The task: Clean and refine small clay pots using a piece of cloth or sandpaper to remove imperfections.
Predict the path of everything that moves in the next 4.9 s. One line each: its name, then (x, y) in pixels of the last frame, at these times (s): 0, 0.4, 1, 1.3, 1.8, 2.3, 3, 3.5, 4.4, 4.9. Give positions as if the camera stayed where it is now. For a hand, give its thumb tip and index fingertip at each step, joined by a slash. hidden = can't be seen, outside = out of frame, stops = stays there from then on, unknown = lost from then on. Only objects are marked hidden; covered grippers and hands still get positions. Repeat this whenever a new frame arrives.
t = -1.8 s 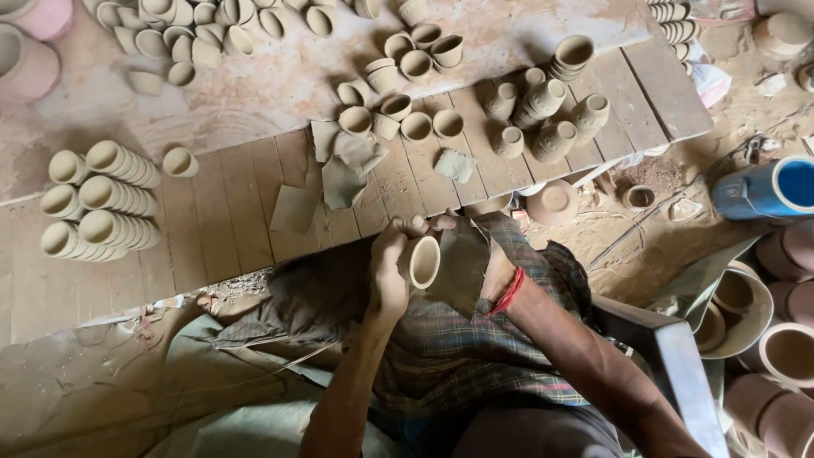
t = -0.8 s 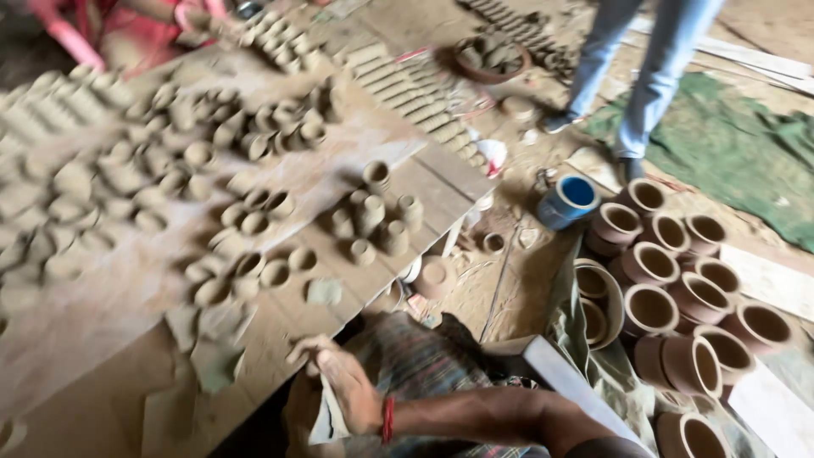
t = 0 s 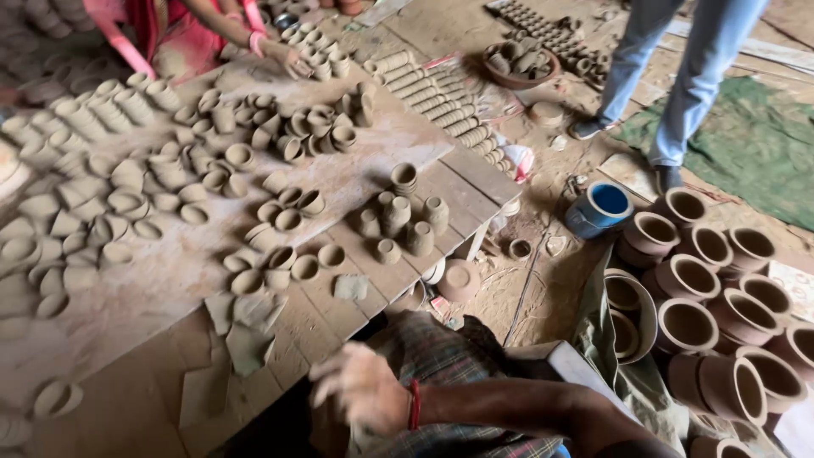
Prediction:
small clay cup: hidden (359, 393) (361, 396) (356, 411) (276, 430) (277, 427) (263, 428) (253, 388) (342, 372) (347, 378)
pale grey-green sandpaper sheet: (368, 386) (377, 378) (373, 334) (338, 333) (243, 370) (222, 376) stops
brown sandpaper piece with green back: (259, 309) (259, 309) (259, 309) (259, 309) (259, 309) (250, 325) (275, 303) (348, 331) (382, 352) (384, 351)
left hand: (367, 380)/(366, 363) (339, 371)/(354, 370) (328, 376)/(352, 366) (340, 382)/(360, 379) (249, 406)/(274, 399) (246, 406)/(271, 398) (231, 410)/(255, 392) (220, 401)/(247, 377) (312, 365)/(344, 356) (312, 371)/(339, 361)
right hand: (341, 414)/(340, 404) (360, 337)/(346, 352) (380, 307)/(369, 321) (348, 289)/(340, 300) (255, 325)/(252, 334) (264, 352)/(253, 331) (288, 290)/(290, 288) (355, 307)/(354, 307) (382, 297)/(375, 307) (389, 315)/(363, 310)

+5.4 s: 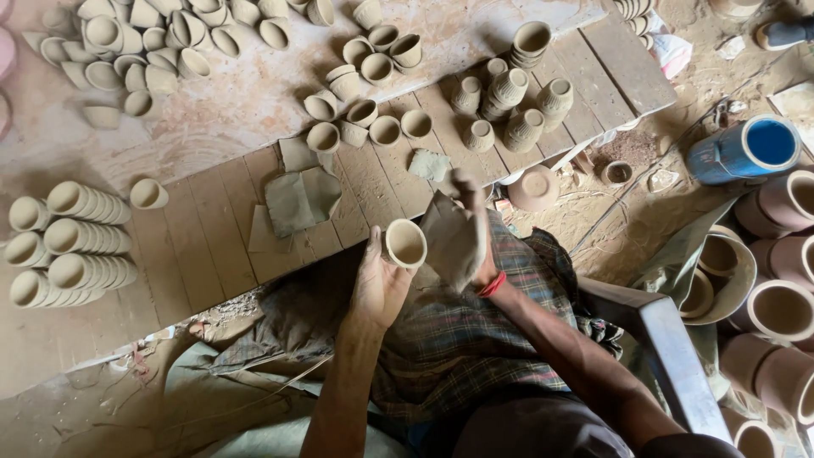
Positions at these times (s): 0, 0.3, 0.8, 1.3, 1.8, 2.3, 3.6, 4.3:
small clay cup: (404, 243) (404, 242) (397, 246) (435, 269) (423, 251) (434, 248) (423, 250) (447, 260)
brown sandpaper piece with green back: (450, 240) (446, 240) (493, 228) (471, 265) (469, 261) (480, 235) (477, 255) (476, 262)
left hand: (372, 231)/(398, 227) (371, 229)/(399, 229) (378, 227)/(402, 239) (444, 265)/(437, 247) (404, 242)/(419, 234) (406, 243)/(435, 237) (398, 234)/(422, 237) (451, 256)/(439, 242)
right hand: (469, 225)/(454, 182) (464, 238)/(455, 227) (528, 191)/(483, 189) (468, 217)/(450, 235) (470, 214)/(457, 225) (483, 193)/(472, 193) (488, 199)/(470, 224) (468, 212)/(455, 233)

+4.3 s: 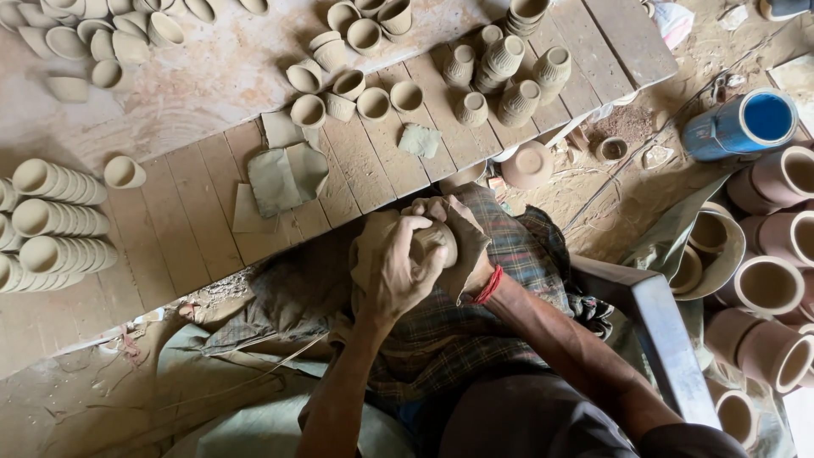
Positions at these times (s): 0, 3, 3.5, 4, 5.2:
small clay cup: (434, 246) hidden hidden (425, 290) (386, 247)
brown sandpaper piece with green back: (464, 248) hidden hidden (428, 256) (448, 252)

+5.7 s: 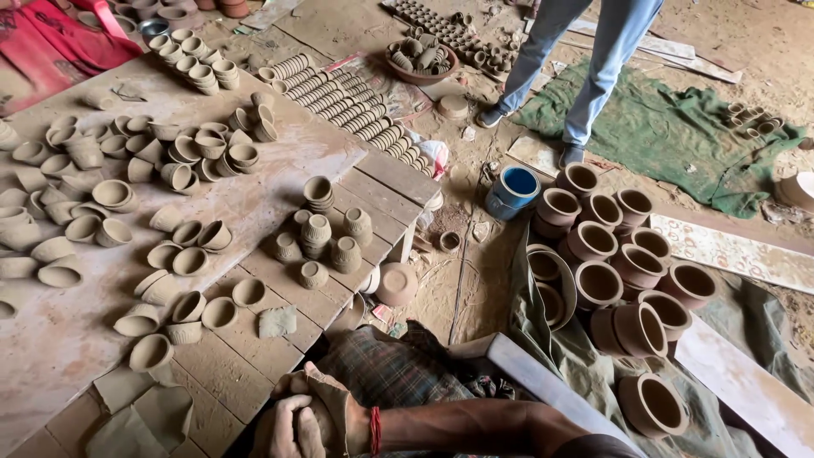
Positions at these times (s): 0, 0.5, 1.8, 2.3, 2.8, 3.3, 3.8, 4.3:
small clay cup: (313, 424) (315, 427) (310, 434) (296, 432) (261, 436) (275, 443) (269, 437) (286, 431)
brown sandpaper piece with green back: (331, 402) (330, 407) (327, 416) (327, 417) (324, 419) (345, 395) (344, 391) (333, 413)
left hand: (306, 406)/(305, 403) (306, 414)/(307, 411) (300, 414)/(300, 413) (272, 432)/(289, 427) outside/(278, 455) (283, 427)/(263, 407) (256, 433)/(242, 417) (250, 409)/(274, 408)
right hand: (310, 364)/(297, 387) (308, 369)/(289, 393) (309, 373)/(297, 398) (310, 366)/(297, 402) (310, 372)/(283, 383) (328, 350)/(296, 371) (327, 344)/(319, 369) (307, 360)/(295, 392)

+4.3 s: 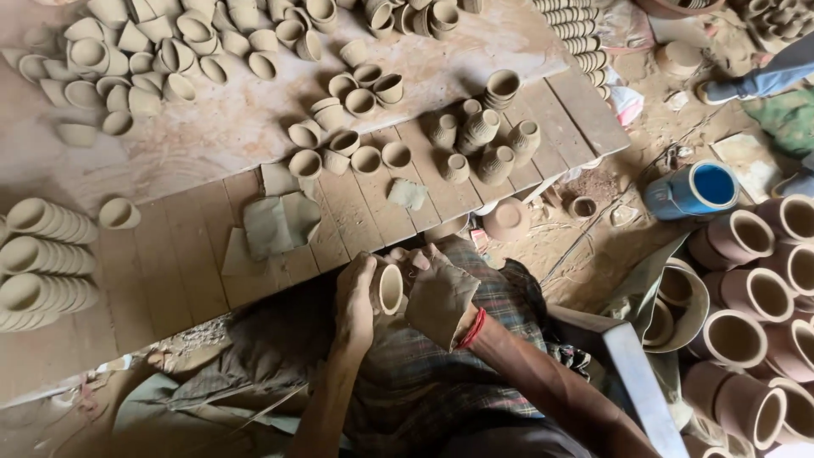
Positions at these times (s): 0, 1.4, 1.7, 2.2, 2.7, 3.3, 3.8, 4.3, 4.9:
small clay cup: (387, 289) (419, 325) (417, 317) (415, 306) (414, 312) (414, 319) (400, 297) (396, 296) (392, 291)
brown sandpaper piece with green back: (439, 302) (424, 303) (412, 310) (431, 292) (428, 294) (425, 296) (420, 288) stops
left hand: (368, 255)/(384, 265) (420, 316)/(417, 301) (397, 290)/(409, 261) (405, 282)/(416, 271) (404, 283)/(416, 271) (411, 302)/(412, 293) (392, 275)/(401, 276) (377, 271)/(390, 269) (394, 282)/(405, 275)
right hand: (436, 244)/(415, 264) (398, 266)/(382, 287) (427, 267)/(397, 253) (425, 252)/(406, 250) (402, 271)/(388, 259) (408, 250)/(400, 275) (418, 240)/(385, 262) (422, 241)/(392, 249) (425, 270)/(400, 256)

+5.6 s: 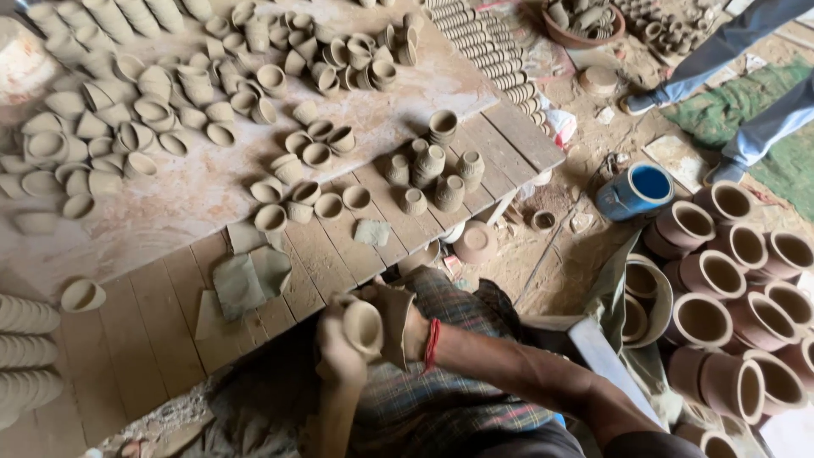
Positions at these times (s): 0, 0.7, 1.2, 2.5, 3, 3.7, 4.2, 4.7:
small clay cup: (360, 327) (286, 329) (326, 349) hidden (374, 344) (381, 351) (387, 357) hidden
brown sandpaper piece with green back: (394, 322) (418, 317) (414, 334) hidden (388, 331) (393, 333) (396, 334) (376, 346)
left hand: (353, 307)/(365, 313) (271, 316)/(298, 303) (331, 298)/(345, 287) (365, 329)/(369, 320) (364, 323)/(367, 319) (359, 340)/(361, 318) (378, 343)/(382, 335) (356, 326)/(371, 312)
right hand: (374, 276)/(349, 300) (412, 279)/(407, 292) (407, 296)/(390, 310) (371, 319)/(345, 291) (380, 281)/(348, 292) (381, 303)/(352, 291) (379, 290)/(347, 303) (341, 385)/(337, 346)

